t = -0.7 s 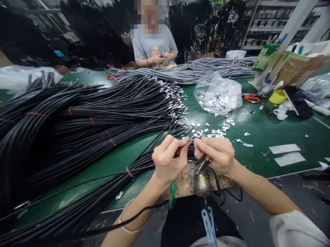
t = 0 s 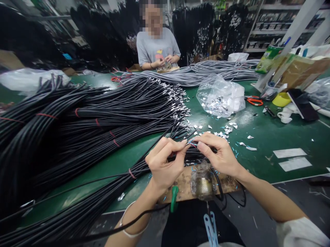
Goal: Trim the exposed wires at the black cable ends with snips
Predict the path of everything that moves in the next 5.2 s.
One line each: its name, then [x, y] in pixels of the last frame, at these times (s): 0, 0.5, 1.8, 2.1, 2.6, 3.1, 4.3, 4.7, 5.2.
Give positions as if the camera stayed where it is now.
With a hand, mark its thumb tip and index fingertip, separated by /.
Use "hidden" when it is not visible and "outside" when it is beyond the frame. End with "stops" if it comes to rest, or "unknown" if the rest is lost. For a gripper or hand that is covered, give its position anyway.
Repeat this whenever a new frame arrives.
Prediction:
black thread snips: [212, 148] [213, 147] [208, 139] [205, 138] [216, 137] [219, 134] [216, 137] [217, 154] [220, 144]
left hand: [186, 145]/[187, 147] [185, 144]/[187, 143] [191, 140]/[189, 154] [190, 139]/[189, 153] [191, 141]/[190, 151] [191, 145]/[190, 147] [190, 140]/[188, 153] [190, 141]/[192, 148] [191, 144]/[191, 144]
right hand: [197, 145]/[188, 142] [199, 143]/[191, 140] [195, 143]/[198, 143] [193, 143]/[195, 143] [199, 137]/[202, 137] [201, 139]/[198, 141] [201, 136]/[199, 137] [202, 145]/[195, 143] [201, 140]/[197, 141]

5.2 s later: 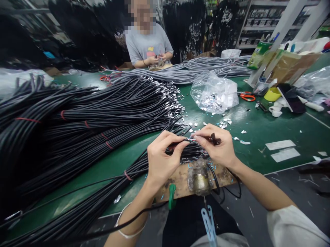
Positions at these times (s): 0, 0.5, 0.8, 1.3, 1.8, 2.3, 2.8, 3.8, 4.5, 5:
black thread snips: [213, 140] [207, 141] [211, 139] [209, 141] [207, 143] [208, 143] [205, 140] [208, 143] [211, 136] [206, 134]
right hand: [195, 137]/[191, 138] [196, 139]/[191, 140] [196, 136]/[191, 136] [194, 140]/[191, 140] [196, 140]/[191, 139] [191, 142]/[191, 148] [194, 139]/[191, 131] [192, 139]/[187, 136] [192, 138]/[195, 140] [193, 137]/[195, 140]

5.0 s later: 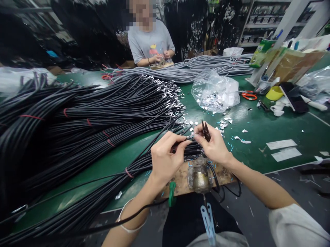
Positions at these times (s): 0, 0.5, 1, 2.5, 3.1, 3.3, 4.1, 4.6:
black thread snips: [206, 132] [209, 144] [235, 120] [209, 149] [210, 143] [209, 144] [213, 132] hidden
left hand: [188, 140]/[187, 142] [186, 140]/[186, 143] [187, 140]/[188, 145] [186, 139]/[185, 141] [186, 138]/[186, 140] [186, 139]/[185, 140] [185, 136]/[186, 142] [174, 129]/[174, 126]
right hand: [194, 135]/[196, 138] [200, 137]/[194, 139] [215, 122]/[211, 124] [198, 143]/[191, 141] [195, 138]/[190, 137] [196, 139]/[190, 138] [195, 135]/[196, 138] [190, 140]/[179, 141]

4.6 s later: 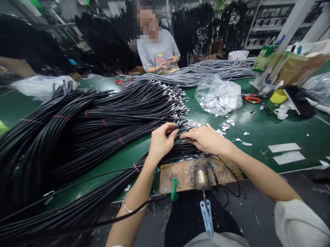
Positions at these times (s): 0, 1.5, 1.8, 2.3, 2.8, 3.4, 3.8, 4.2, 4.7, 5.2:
black thread snips: hidden [201, 132] [204, 135] [207, 133] [210, 131] [205, 151] [209, 133] [209, 133] [210, 137] [209, 139]
black cable: hidden [179, 132] [180, 134] [179, 133] [182, 136] [184, 136] [183, 133] [184, 136] stops
left hand: [177, 129]/[177, 127] [184, 136]/[183, 134] [184, 137]/[184, 135] [181, 133]/[184, 140] [184, 137]/[185, 137] [189, 135]/[187, 148] [187, 134]/[188, 136] [188, 138]/[187, 139] [192, 141]/[191, 141] [183, 139]/[185, 142]
right hand: [191, 140]/[181, 140] [191, 133]/[186, 124] [191, 132]/[184, 130] [192, 130]/[187, 129] [193, 132]/[188, 133] [200, 136]/[193, 133] [194, 130]/[191, 130] [193, 133]/[192, 135] [196, 136]/[193, 137] [193, 136]/[193, 142]

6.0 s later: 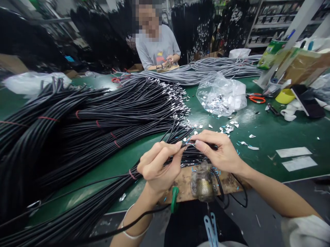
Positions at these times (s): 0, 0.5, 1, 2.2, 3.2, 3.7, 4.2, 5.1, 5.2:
black thread snips: [212, 146] [212, 146] [213, 146] [208, 131] [211, 143] [213, 131] [216, 140] [204, 160] [205, 160]
left hand: [181, 146]/[182, 148] [182, 146]/[182, 149] [183, 145]/[184, 144] [189, 140]/[188, 153] [194, 145]/[193, 145] [184, 145]/[188, 150] [179, 146]/[184, 150] [183, 144]/[185, 146] [182, 144]/[185, 146]
right hand: [195, 143]/[187, 142] [195, 143]/[186, 143] [197, 142]/[190, 138] [194, 136]/[196, 140] [199, 141]/[197, 140] [195, 137]/[198, 144] [198, 140]/[192, 133] [198, 148]/[192, 134] [199, 147]/[192, 135]

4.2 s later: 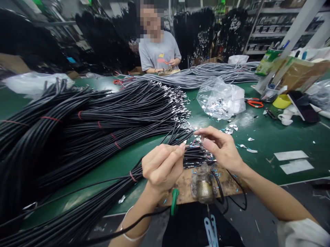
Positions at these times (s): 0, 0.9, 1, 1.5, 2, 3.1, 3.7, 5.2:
black thread snips: [217, 143] [205, 162] [206, 162] [212, 172] [214, 147] [214, 149] [216, 147] [236, 117]
left hand: [181, 148]/[186, 152] [184, 146]/[187, 148] [183, 146]/[186, 148] [183, 145]/[184, 145] [182, 145]/[184, 145] [181, 148]/[186, 150] [184, 145]/[188, 154] [189, 143]/[188, 158]
right hand: [199, 143]/[193, 136] [199, 151]/[194, 136] [199, 149]/[194, 137] [199, 154]/[193, 153] [198, 143]/[191, 139] [197, 145]/[189, 142] [200, 143]/[194, 140] [216, 122]/[217, 125]

